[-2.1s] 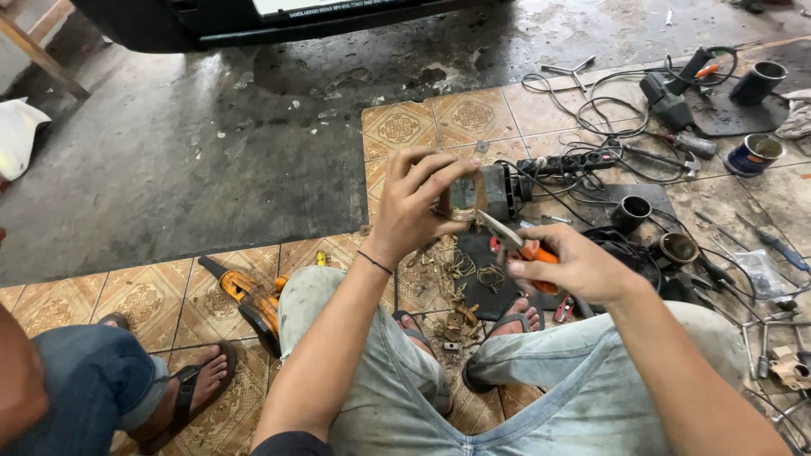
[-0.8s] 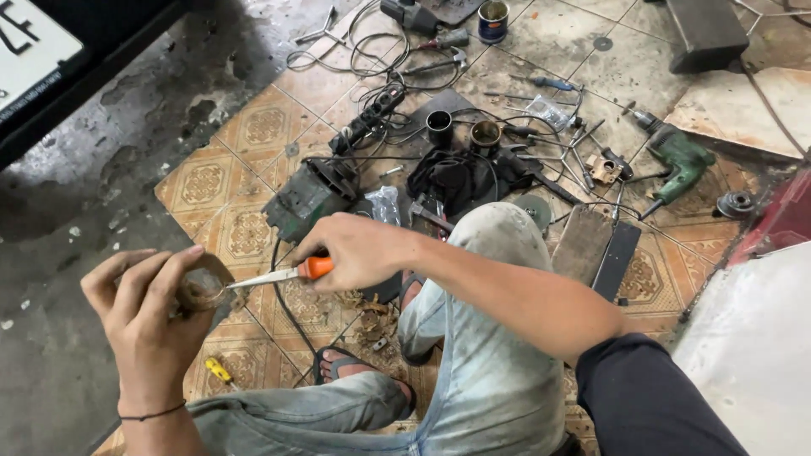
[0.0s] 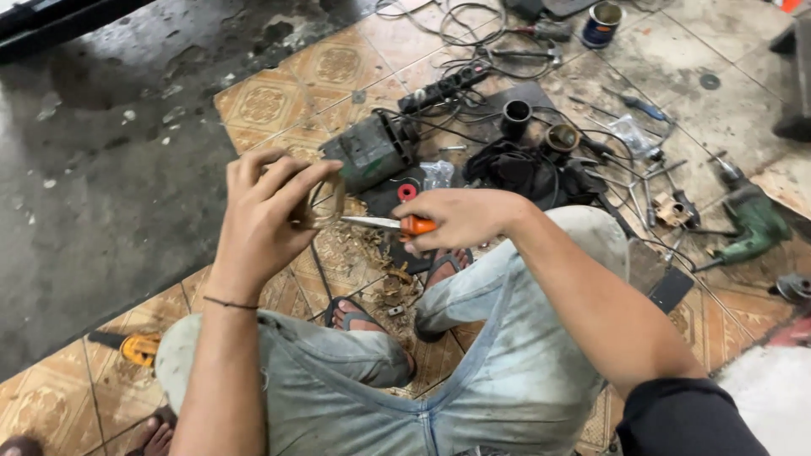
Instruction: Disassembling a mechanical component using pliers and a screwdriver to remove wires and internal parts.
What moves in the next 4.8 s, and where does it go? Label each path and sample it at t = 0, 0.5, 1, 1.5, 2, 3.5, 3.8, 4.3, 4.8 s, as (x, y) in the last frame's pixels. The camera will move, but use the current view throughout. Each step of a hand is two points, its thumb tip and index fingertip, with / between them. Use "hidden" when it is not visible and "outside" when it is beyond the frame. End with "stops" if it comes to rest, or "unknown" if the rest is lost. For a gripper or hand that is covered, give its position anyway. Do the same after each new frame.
orange-handled needle-nose pliers: (404, 225) (401, 217) (384, 199) (374, 200) (383, 205) (409, 195) (415, 184) (417, 173) (398, 195)
tan motor field coil assembly: (322, 200) (295, 193) (285, 187) (294, 191) (298, 197) (345, 172) (351, 151) (356, 134) (327, 151)
left hand: (303, 209)/(332, 161) (307, 210)/(293, 154) (310, 210)/(274, 150) (316, 213)/(289, 161) (316, 220)/(297, 159) (268, 184)/(273, 164) (309, 235)/(320, 218) (397, 227)/(402, 214) (276, 188)/(322, 161)
right hand: (416, 248)/(418, 243) (408, 243)/(401, 233) (393, 215)/(359, 170) (389, 217)/(355, 171) (375, 219)/(382, 211) (389, 210)/(395, 209) (388, 193)/(395, 195) (392, 183)/(400, 184) (373, 199)/(381, 200)

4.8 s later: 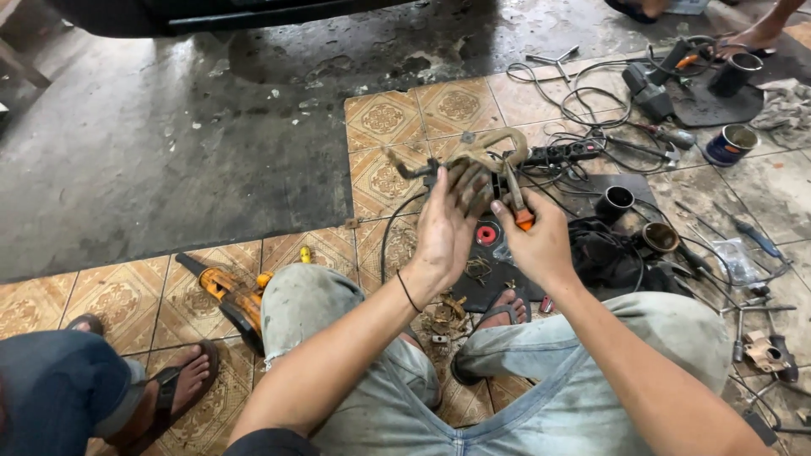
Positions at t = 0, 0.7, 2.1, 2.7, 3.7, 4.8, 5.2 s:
orange-handled needle-nose pliers: (521, 213) (537, 205) (516, 221) (519, 214) (526, 211) (512, 215) (517, 216)
tan motor field coil assembly: (479, 155) (509, 159) (471, 179) (466, 165) (480, 165) (474, 168) (486, 169)
left hand: (438, 167)/(467, 162) (502, 214)/(507, 191) (473, 198)/(468, 194) (481, 190)/(469, 179) (488, 191)/(478, 188) (480, 186)/(475, 185) (487, 185)/(484, 184)
right hand: (497, 209)/(502, 212) (510, 210)/(514, 211) (495, 232)/(499, 236) (514, 232)/(508, 198) (502, 215)/(523, 222) (505, 228)/(501, 198) (495, 224)/(506, 228)

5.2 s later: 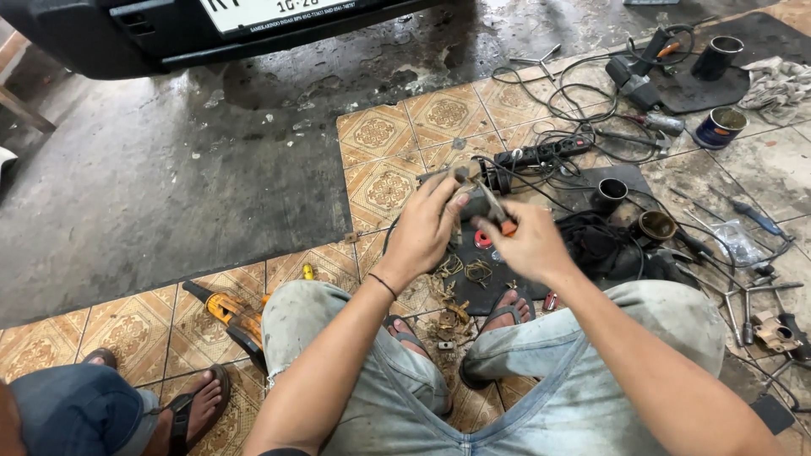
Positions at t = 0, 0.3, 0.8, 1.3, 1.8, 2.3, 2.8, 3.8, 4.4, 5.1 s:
orange-handled needle-nose pliers: (503, 222) (505, 236) (515, 231) (511, 226) (530, 252) (518, 235) (499, 227) (502, 236) (502, 240) (499, 227)
tan motor field coil assembly: (464, 179) (462, 204) (451, 200) (462, 202) (478, 219) (473, 205) (475, 190) (461, 192) (456, 196) (459, 198)
left hand: (465, 194)/(464, 193) (456, 201)/(469, 211) (449, 202)/(452, 211) (462, 214)/(462, 216) (468, 239)/(486, 230) (464, 220)/(456, 187) (452, 181)/(470, 199) (462, 202)/(454, 194) (463, 200)/(448, 191) (461, 197)/(442, 199)
right hand: (482, 230)/(493, 234) (479, 245)/(489, 257) (500, 248)/(499, 239) (500, 238)/(501, 222) (505, 277)/(520, 277) (497, 248)/(506, 256) (486, 233)/(488, 245) (484, 254)/(492, 260) (494, 258)/(494, 237) (496, 235)/(501, 223)

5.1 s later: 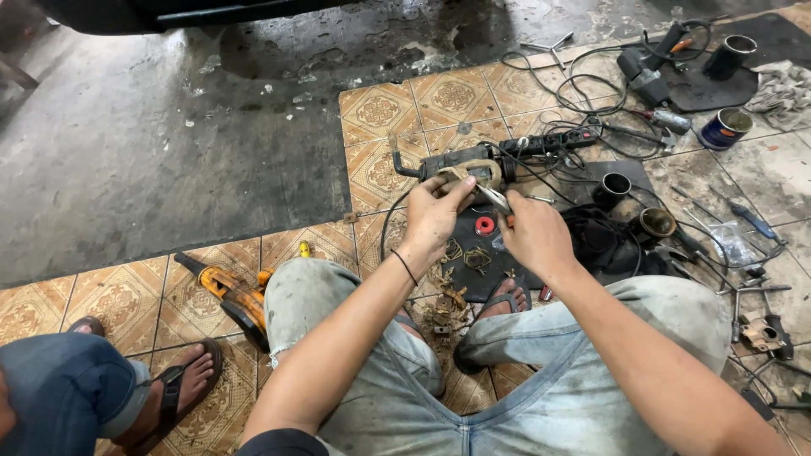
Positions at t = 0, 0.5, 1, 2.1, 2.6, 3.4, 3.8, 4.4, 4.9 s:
orange-handled needle-nose pliers: (508, 212) (520, 219) (522, 222) (527, 223) (525, 236) (526, 216) (506, 234) (491, 238) (484, 237)
tan motor field coil assembly: (469, 180) (481, 162) (482, 159) (501, 194) (504, 213) (504, 184) (481, 203) (477, 194) (478, 171)
left hand: (472, 178)/(450, 180) (485, 182)/(467, 166) (474, 195)/(468, 176) (482, 194)/(489, 184) (482, 210)/(494, 199) (471, 173)/(450, 184) (498, 206)/(502, 176) (493, 190)/(494, 169) (487, 162)/(479, 141)
right hand: (504, 220)/(510, 208) (499, 235)/(509, 243) (501, 241)/(512, 245) (509, 229)/(510, 225) (510, 248)/(518, 257) (493, 224)/(513, 243) (484, 249)/(500, 264) (474, 250)/(484, 265) (459, 243)/(466, 256)

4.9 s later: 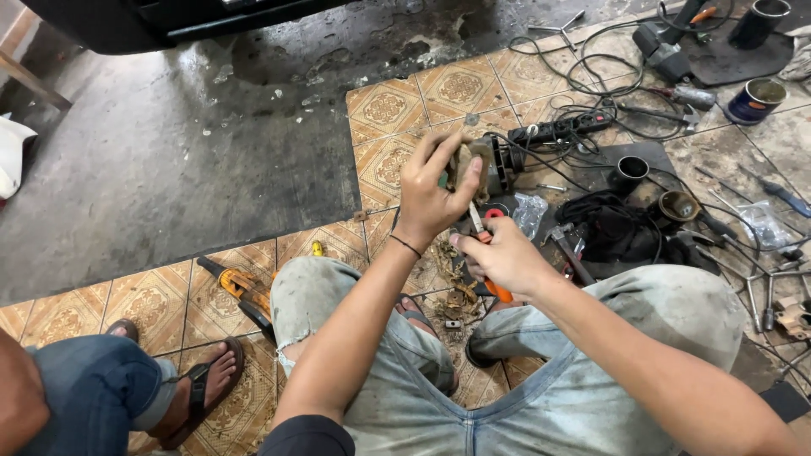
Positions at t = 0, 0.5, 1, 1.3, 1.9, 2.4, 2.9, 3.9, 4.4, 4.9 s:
orange-handled needle-nose pliers: (483, 234) (484, 231) (480, 233) (482, 248) (519, 236) (526, 238) (510, 241) (497, 235) (493, 230) (475, 221)
tan motor field coil assembly: (470, 168) (477, 167) (483, 178) (461, 177) (442, 212) (443, 213) (450, 234) (457, 204) (469, 198) (462, 189)
left hand: (479, 160)/(470, 139) (485, 152)/(475, 134) (482, 157)/(476, 140) (452, 145)/(454, 135) (447, 169)/(450, 172) (461, 176)/(461, 183) (458, 168)/(476, 212) (450, 154)/(483, 182) (476, 175)/(488, 184) (467, 166)/(465, 158)
right hand: (457, 241)/(465, 253) (460, 235)/(466, 246) (460, 245)/(467, 255) (471, 265)/(478, 272) (543, 264)/(520, 239) (562, 252)/(515, 236) (545, 246)/(505, 229) (536, 241)/(497, 221) (514, 238)/(477, 222) (474, 239)/(465, 230)

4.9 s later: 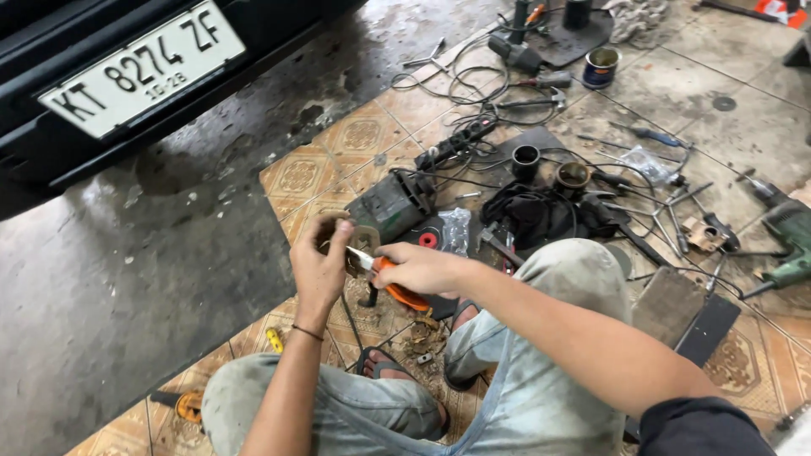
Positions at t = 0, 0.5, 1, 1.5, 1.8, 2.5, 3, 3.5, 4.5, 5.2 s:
orange-handled needle-nose pliers: (376, 266) (369, 264) (362, 265) (389, 258) (395, 237) (415, 271) (413, 271) (409, 271) (410, 257) (410, 247)
tan motor field coil assembly: (352, 243) (348, 232) (336, 233) (205, 241) (293, 257) (339, 284) (361, 300) (363, 300) (373, 271) (361, 237)
left hand: (347, 223)/(346, 215) (343, 213)/(337, 203) (330, 210)/(328, 201) (161, 228)/(172, 214) (252, 232)/(290, 230) (288, 225)/(363, 252) (329, 234)/(382, 263) (335, 229)/(389, 262) (341, 239)/(378, 241) (351, 239)/(359, 222)
right hand: (381, 284)/(372, 277) (364, 273)/(366, 281) (362, 279)/(361, 283) (387, 274)/(377, 266) (393, 254)/(385, 246) (431, 284)/(403, 267) (429, 282)/(401, 265) (422, 281)/(402, 266) (411, 272)/(403, 266) (411, 260)/(398, 252)

